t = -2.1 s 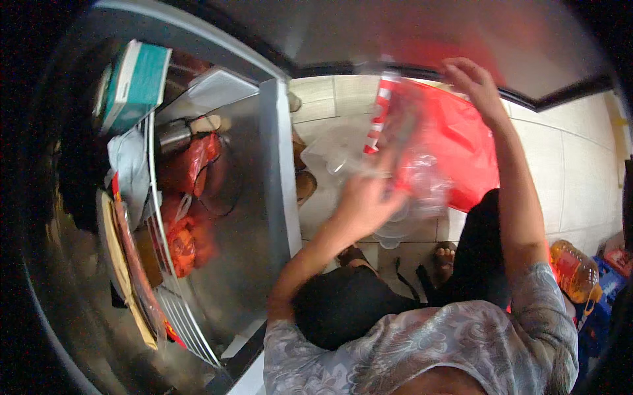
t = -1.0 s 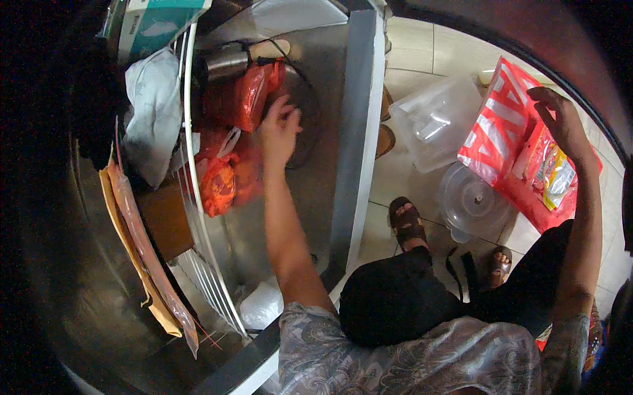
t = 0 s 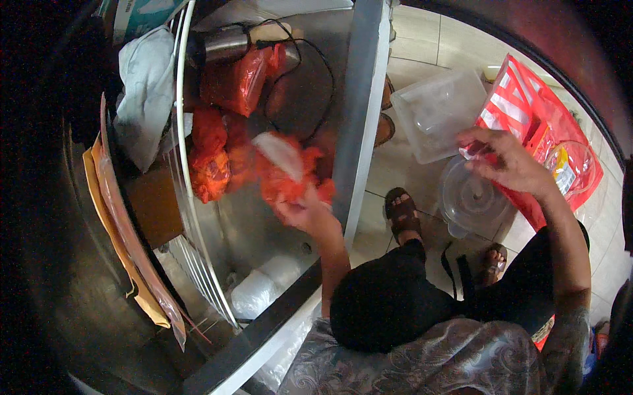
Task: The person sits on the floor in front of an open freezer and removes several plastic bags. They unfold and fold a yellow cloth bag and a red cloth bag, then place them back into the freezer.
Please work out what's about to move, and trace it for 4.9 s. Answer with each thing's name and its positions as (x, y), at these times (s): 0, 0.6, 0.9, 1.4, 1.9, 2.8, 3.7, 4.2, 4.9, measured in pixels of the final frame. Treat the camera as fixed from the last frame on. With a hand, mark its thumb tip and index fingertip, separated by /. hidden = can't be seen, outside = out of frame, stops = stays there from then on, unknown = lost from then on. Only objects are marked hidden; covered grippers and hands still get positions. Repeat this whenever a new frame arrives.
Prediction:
red plastic bag with clear handles: (289, 173) (345, 133) (351, 136) (403, 148) (396, 168) (454, 176) (439, 142) (414, 148) (434, 173)
small red cloth bag: (208, 133) (208, 133) (208, 133) (208, 133) (208, 133) (208, 133) (208, 133) (214, 140) (308, 170)
orange plastic bag: (211, 176) (211, 176) (211, 176) (211, 176) (211, 176) (211, 176) (211, 176) (211, 176) (226, 207)
left hand: (308, 182)/(286, 178) (214, 129)/(212, 129) (210, 138)/(207, 139) (257, 140)/(252, 135) (374, 175)/(316, 130) (380, 156)/(377, 132) (230, 158)/(222, 159) (216, 168)/(213, 171) (220, 192)/(221, 189)
right hand: (472, 170)/(459, 140) (381, 171)/(378, 151) (387, 163)/(381, 163) (432, 161)/(413, 142) (437, 134)/(402, 117) (441, 117)/(412, 122) (454, 151)/(442, 126) (432, 157)/(417, 134) (442, 170)/(427, 145)

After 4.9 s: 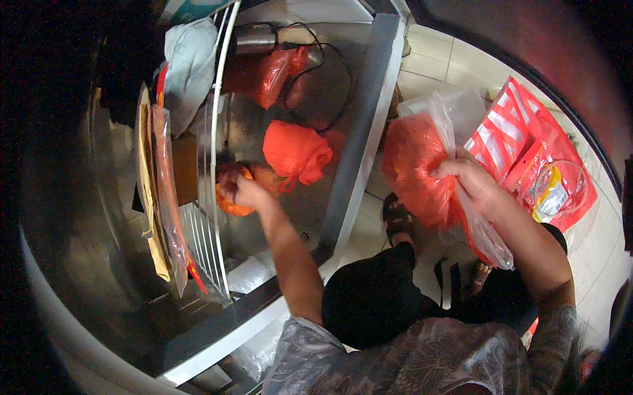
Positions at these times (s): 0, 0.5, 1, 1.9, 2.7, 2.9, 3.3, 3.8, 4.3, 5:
red plastic bag with clear handles: (423, 170) (432, 169) (430, 154) (495, 149) (522, 204) stops
orange plastic bag: (235, 189) (239, 186) (309, 190) (417, 276) (461, 171) (454, 162) (446, 169) (427, 175) (442, 219) (474, 177)
left hand: (230, 175)/(232, 172) (246, 189)/(243, 190) (328, 223)/(325, 213) (371, 294)/(375, 294) (455, 269)/(476, 244) (400, 197)/(390, 170) (406, 182)/(391, 148) (336, 170)/(344, 157) (407, 233)/(389, 161) (393, 217)/(373, 160)
right hand: (434, 172)/(424, 150) (438, 170)/(430, 149) (433, 148)/(428, 130) (506, 138)/(498, 121) (468, 133)/(446, 122) (459, 122)/(443, 113) (465, 126)/(452, 113) (455, 132)/(440, 128) (436, 176)/(398, 191) (444, 167)/(420, 203)

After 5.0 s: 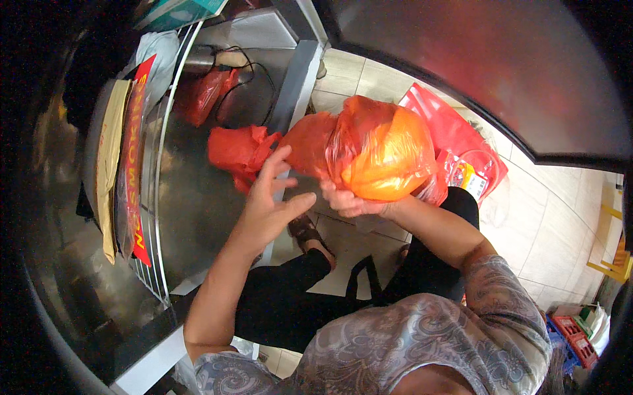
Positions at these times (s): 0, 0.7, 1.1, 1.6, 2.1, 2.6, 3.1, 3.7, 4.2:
orange plastic bag: (371, 150) (287, 167) (337, 157) (326, 167) (304, 176) (323, 191) (315, 213) (315, 202) (294, 197)
left hand: (308, 194)/(289, 152) (260, 199)/(246, 157) (279, 214)/(270, 160) (291, 210)/(288, 181) (278, 212)/(275, 196) (295, 230)/(295, 213) (293, 239)/(302, 203) (297, 227)/(299, 208) (302, 235)/(304, 224)
right hand: (348, 152)/(330, 182) (351, 137)/(326, 131) (376, 119)/(380, 121) (355, 139)/(370, 140) (358, 174)/(338, 127) (313, 225)/(310, 209) (313, 220)/(313, 210) (311, 230)/(309, 215) (317, 243)/(318, 230)

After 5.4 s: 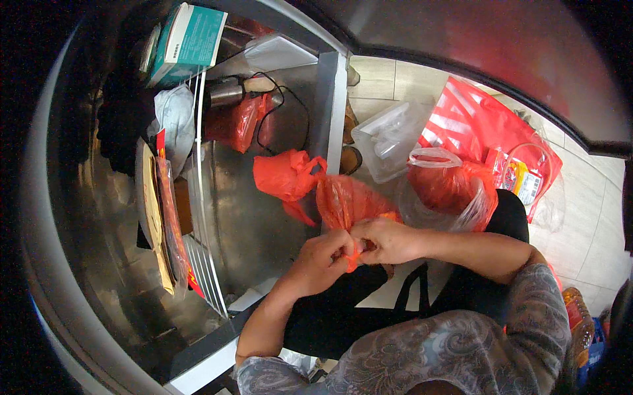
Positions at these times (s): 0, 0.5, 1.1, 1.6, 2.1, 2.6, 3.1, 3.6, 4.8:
orange plastic bag: (354, 209) (364, 251) (353, 205) (382, 241) (373, 194) (375, 238) (360, 161) (325, 231) (369, 170)
left hand: (348, 258)/(344, 252) (346, 252)/(351, 236) (337, 251)/(349, 242) (349, 253)/(354, 251) (360, 278)/(363, 272) (353, 275)/(355, 273) (323, 213)/(311, 188) (295, 212)/(298, 199) (293, 185)/(292, 172)
right hand: (358, 259)/(358, 249) (358, 247)/(345, 228) (355, 249)/(340, 230) (366, 255)/(347, 240) (373, 254)/(366, 242) (375, 267)/(372, 259) (356, 187)/(378, 185) (337, 231)/(318, 195) (431, 76)/(433, 99)

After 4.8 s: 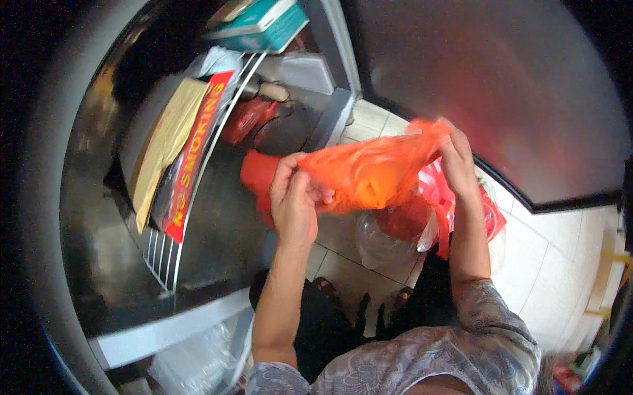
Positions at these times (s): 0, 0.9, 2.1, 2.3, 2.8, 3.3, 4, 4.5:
orange plastic bag: (371, 174) (373, 187) (339, 182) (364, 171) (459, 192) (502, 222) (520, 226) (520, 226)
yellow apron: hidden (365, 184) (339, 164) (349, 171) (301, 127) (346, 168) (334, 161) (461, 237)
maroon apron with white lettering: hidden (381, 179) (364, 176) (361, 172) (338, 153) (364, 213) (367, 235) (379, 188)
left hand: (303, 170)/(307, 160) (342, 206)/(344, 185) (303, 165)/(313, 161) (293, 152)/(308, 147) (282, 136)/(305, 123) (320, 146)/(328, 138) (278, 149)/(310, 128) (322, 145)/(323, 135)
right hand: (433, 123)/(426, 140) (418, 161)/(404, 156) (401, 149)/(394, 138) (451, 138)/(449, 140) (539, 212)/(536, 206) (540, 277)/(549, 282) (362, 198)/(377, 164) (551, 259)/(543, 229)

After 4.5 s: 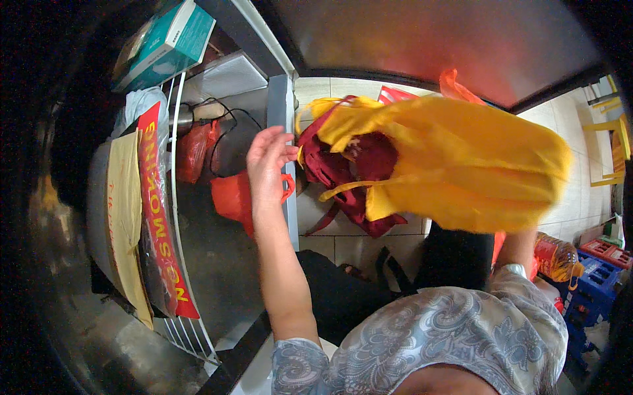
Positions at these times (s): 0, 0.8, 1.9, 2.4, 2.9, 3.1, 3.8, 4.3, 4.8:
yellow apron: (465, 166) (472, 191) (432, 116) (463, 171) (456, 216) (449, 216) (458, 216) (476, 187) (432, 205)
left hand: (284, 139)/(279, 129) (447, 240)/(472, 203) (352, 116)/(363, 101) (373, 239)/(376, 223) (449, 282)/(456, 275) (436, 259)/(440, 251) (417, 183)/(414, 180) (354, 217)/(357, 181) (326, 256)/(327, 241)
right hand: (557, 152)/(538, 127) (418, 177)/(387, 170) outside (575, 103)/(561, 86) (529, 250)/(528, 253) (509, 231)/(510, 228) (525, 189)/(513, 187) (547, 173)/(533, 158) (488, 220)/(498, 206)

